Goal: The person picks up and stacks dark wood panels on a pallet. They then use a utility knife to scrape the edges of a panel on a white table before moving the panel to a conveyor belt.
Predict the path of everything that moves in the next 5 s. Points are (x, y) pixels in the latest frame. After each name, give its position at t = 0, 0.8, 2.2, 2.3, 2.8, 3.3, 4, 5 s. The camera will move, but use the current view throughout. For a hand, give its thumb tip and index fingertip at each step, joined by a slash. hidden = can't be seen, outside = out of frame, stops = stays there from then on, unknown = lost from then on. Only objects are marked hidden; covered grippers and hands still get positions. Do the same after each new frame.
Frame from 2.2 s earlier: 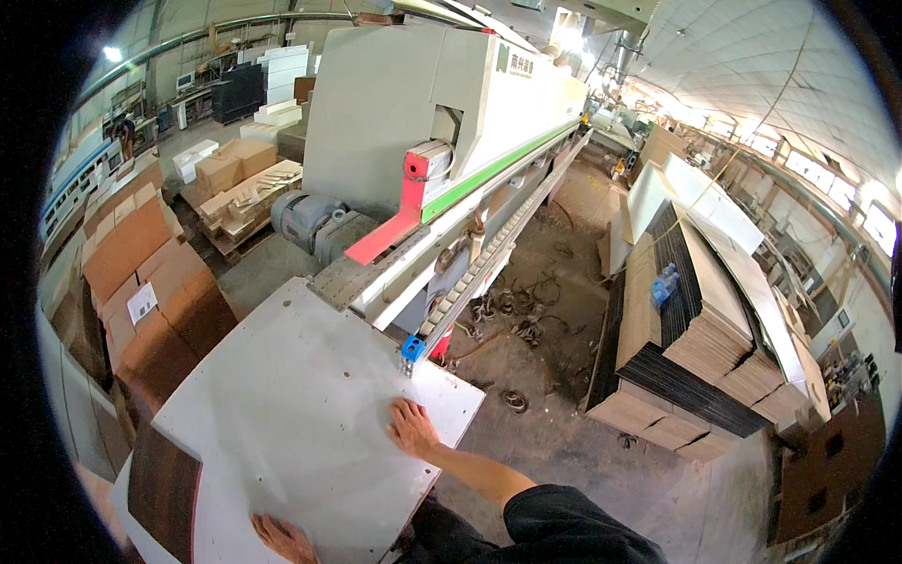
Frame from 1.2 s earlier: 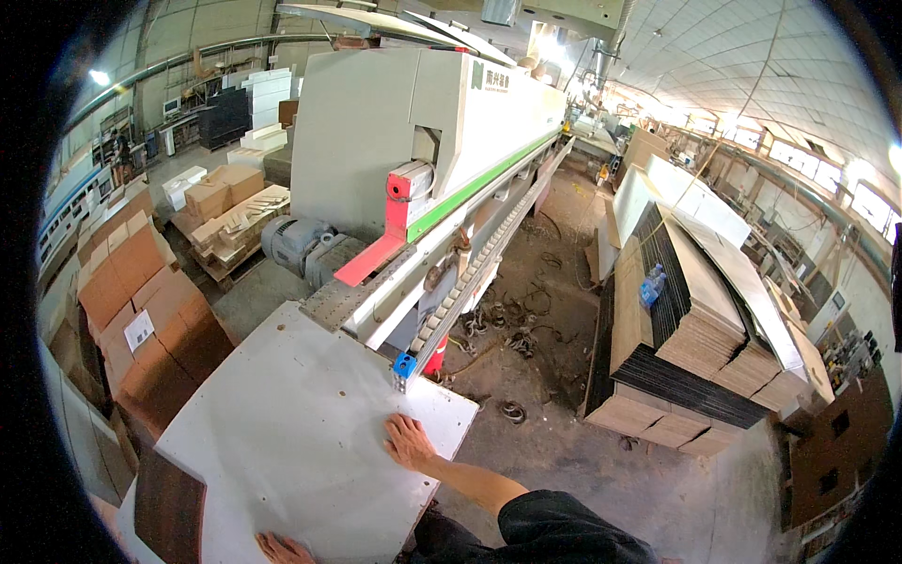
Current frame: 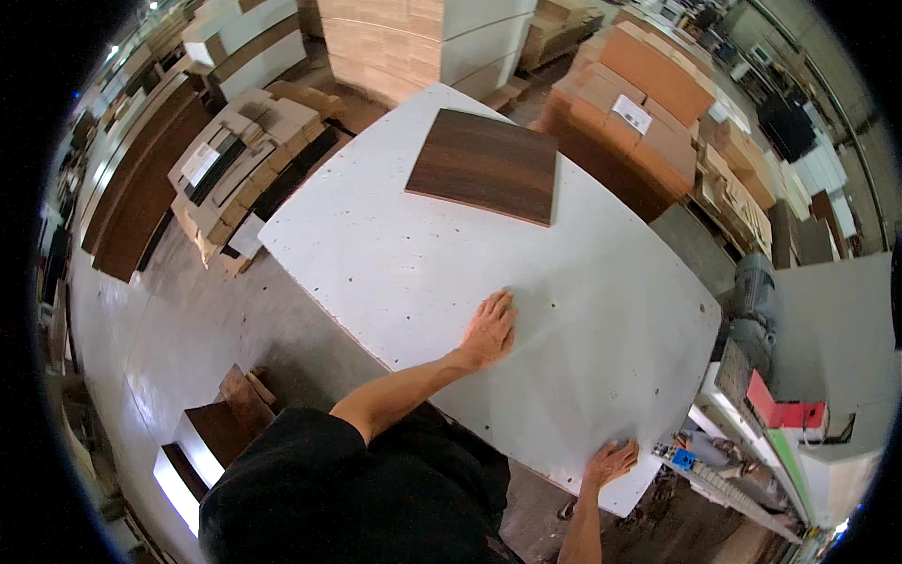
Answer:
dark wood panel: (486, 165) (486, 165) (500, 260) (514, 272) (540, 268) (512, 246) stops
left hand: (510, 329)/(514, 310) (464, 263)/(465, 234) (435, 295)/(419, 274) (447, 299)/(435, 272) (462, 257)/(452, 227) (304, 449)/(304, 449) (272, 418)/(279, 421) (253, 226)/(257, 227)
right hand: (617, 440)/(632, 439) (612, 447)/(631, 445) (568, 271)/(581, 268) (583, 293)/(589, 293) (589, 330)/(602, 321) (478, 307)/(491, 290) (344, 221)/(359, 202) (373, 161)/(399, 152)

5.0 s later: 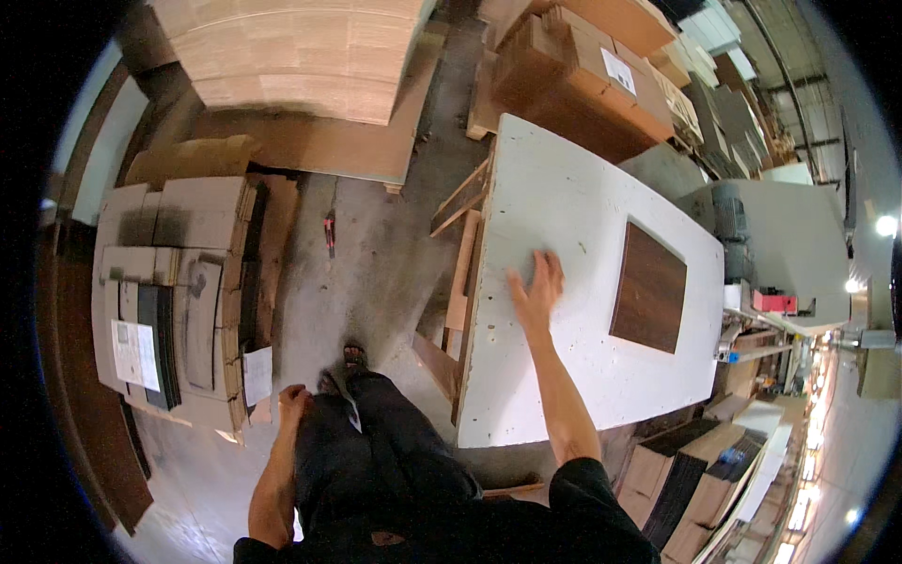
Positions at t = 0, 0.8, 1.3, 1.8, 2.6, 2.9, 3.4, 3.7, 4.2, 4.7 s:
dark wood panel: (650, 289) (650, 289) (650, 289) (650, 289) (650, 289) (650, 289) (645, 294) (639, 310) (664, 334) (665, 368)
red and black utility knife: (330, 231) (330, 231) (343, 239) (294, 279) (385, 341) (519, 305) (582, 283) (566, 290) (584, 352) (606, 412)
left hand: (303, 390)/(303, 385) (326, 251)/(332, 242) (335, 246)/(344, 236) (296, 290)/(292, 280) (406, 351)/(407, 342) (535, 313)/(531, 313) (590, 302)/(578, 286) (575, 292)/(569, 293) (594, 341)/(593, 335) (625, 408)/(622, 381)

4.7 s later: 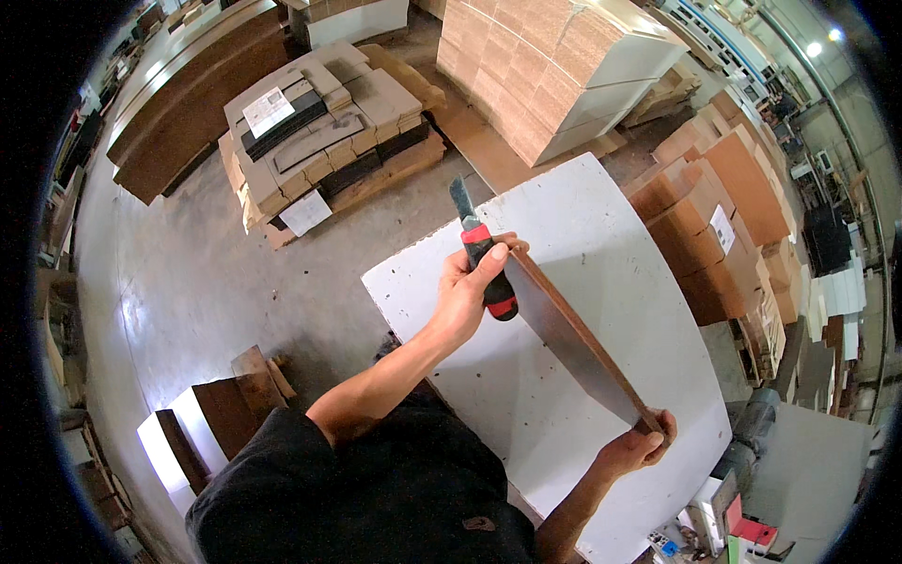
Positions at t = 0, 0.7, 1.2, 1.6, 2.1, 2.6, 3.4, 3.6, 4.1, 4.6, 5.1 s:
dark wood panel: (581, 343) (523, 380) (543, 356) (544, 362) (571, 350) (575, 322) (536, 326) (531, 314) (523, 320) (530, 326) (565, 301)
red and black utility knife: (482, 254) (398, 319) (412, 333) (417, 286) (464, 238) (463, 245) (445, 256) (426, 227) (422, 264) (392, 261) (443, 253)
left hand: (499, 246)/(518, 244) (430, 322)/(452, 310) (447, 341)/(467, 332) (461, 297)/(476, 284) (506, 261)/(515, 247) (494, 263)/(497, 272) (452, 287)/(461, 261) (419, 246)/(425, 233) (444, 282)/(450, 263) (449, 260)/(453, 261) (522, 254)/(519, 265)
right hand: (661, 434)/(662, 415) (609, 476)/(612, 447) (635, 449)/(634, 424) (623, 441)/(621, 428) (610, 447)/(623, 416) (583, 362)/(588, 338) (548, 367)/(553, 341) (545, 368)/(549, 338) (542, 365)/(545, 337) (555, 370)/(555, 338) (611, 330)/(606, 306)

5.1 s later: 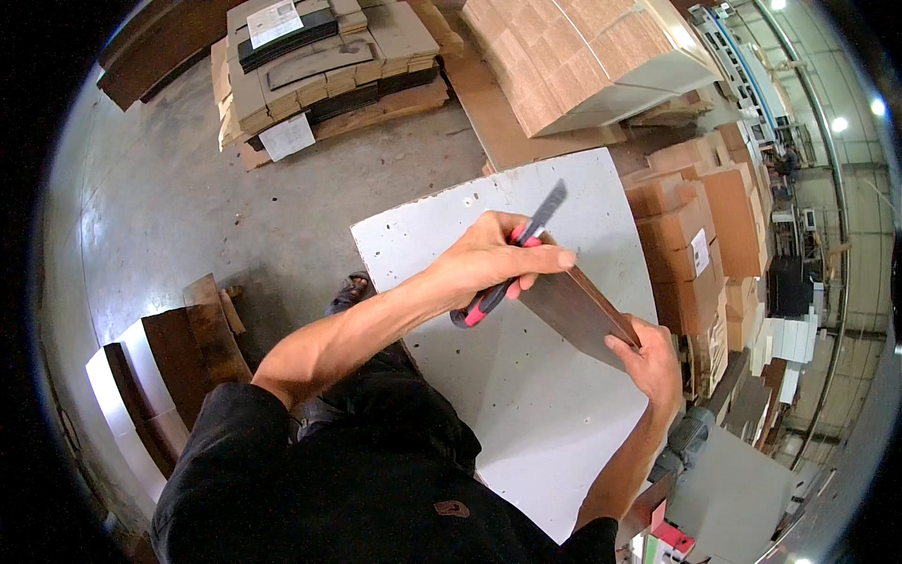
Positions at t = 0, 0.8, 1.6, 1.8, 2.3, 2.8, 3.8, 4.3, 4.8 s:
dark wood panel: (578, 307) (583, 311) (643, 348) (663, 349) (639, 306) (636, 334) (636, 334) (636, 334) hidden
red and black utility knife: (513, 258) (526, 254) (670, 381) (694, 402) (510, 290) (561, 335) (562, 397) hidden hidden
dark wood panel: (644, 508) (644, 508) (644, 508) (644, 508) (644, 508) (644, 508) (601, 485) (463, 534) (261, 516)
left hand: (567, 263)/(552, 267) (573, 276)/(558, 278) (638, 391)/(652, 381) (631, 363)/(639, 343) (485, 257)/(484, 245) (509, 298)/(521, 289) (592, 443)/(591, 439) (527, 508)/(519, 501) (310, 535)/(314, 535)
right hand: (612, 343)/(612, 319) (609, 345)/(609, 320) (628, 395)/(643, 374) (622, 386)/(640, 366) (582, 293)/(592, 279) (591, 492)/(584, 486) (530, 501)/(533, 491) (411, 540)/(417, 529) (235, 472)/(241, 468)

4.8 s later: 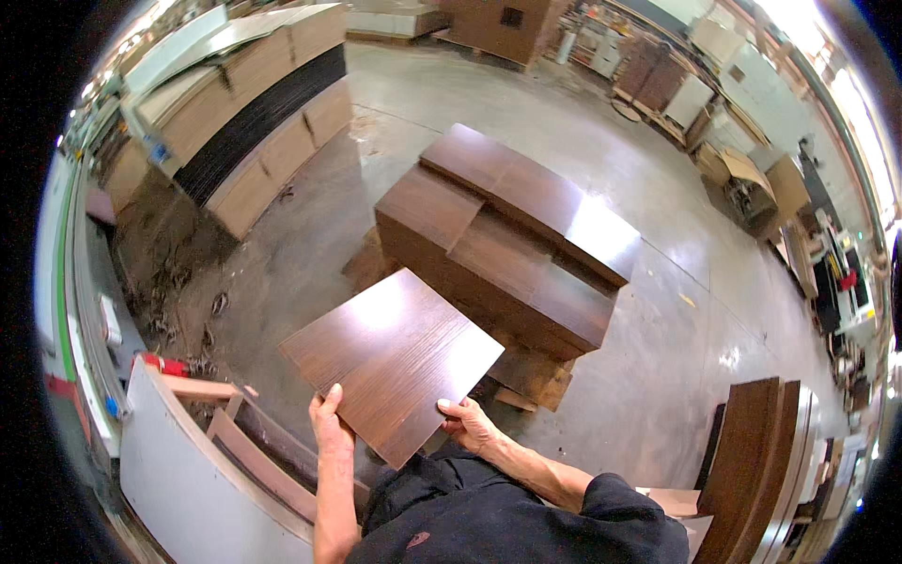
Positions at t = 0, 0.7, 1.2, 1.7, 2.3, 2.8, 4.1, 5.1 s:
dark wood panel: (395, 362) (574, 292) (618, 257) (605, 241) (604, 237) (589, 233) hidden hidden
left hand: (337, 388)/(335, 375) (478, 343)/(475, 339) (420, 375)/(416, 372) (464, 395)/(457, 396) (469, 400)/(462, 403) (472, 408)/(464, 411) outside outside
right hand: (440, 400)/(437, 394) (570, 340)/(569, 336) (606, 287)/(608, 285) (589, 268)/(588, 272) (591, 260)/(588, 268) (583, 257)/(575, 266) (225, 560)/(218, 553) outside

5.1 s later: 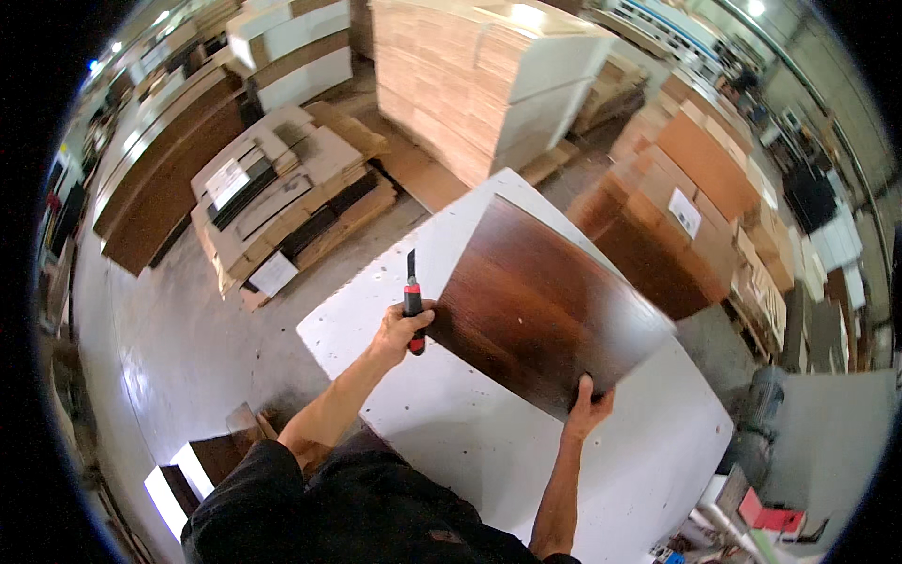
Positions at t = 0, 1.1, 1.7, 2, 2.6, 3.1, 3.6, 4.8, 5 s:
dark wood panel: (543, 307) (427, 321) (422, 319) (403, 358) (408, 365) (364, 322) (341, 366) (327, 372) (323, 371)
red and black utility knife: (413, 303) (308, 278) (304, 280) (301, 276) (314, 302) (338, 262) (324, 301) (325, 349) (330, 351)
left hand: (433, 315)/(435, 307) (331, 277)/(334, 265) (325, 273)/(328, 261) (316, 292)/(334, 266) (317, 287)/(344, 277) (359, 281)/(362, 261) (332, 330)/(346, 294) (324, 382)/(329, 338) (330, 378)/(324, 337)
right hand: (586, 376)/(600, 367) (511, 369)/(534, 363) (503, 366)/(530, 352) (537, 363)/(538, 347) (522, 382)/(508, 383) (458, 396)/(468, 385) (379, 343)/(377, 312) (365, 362)/(359, 341) (361, 359)/(353, 342)

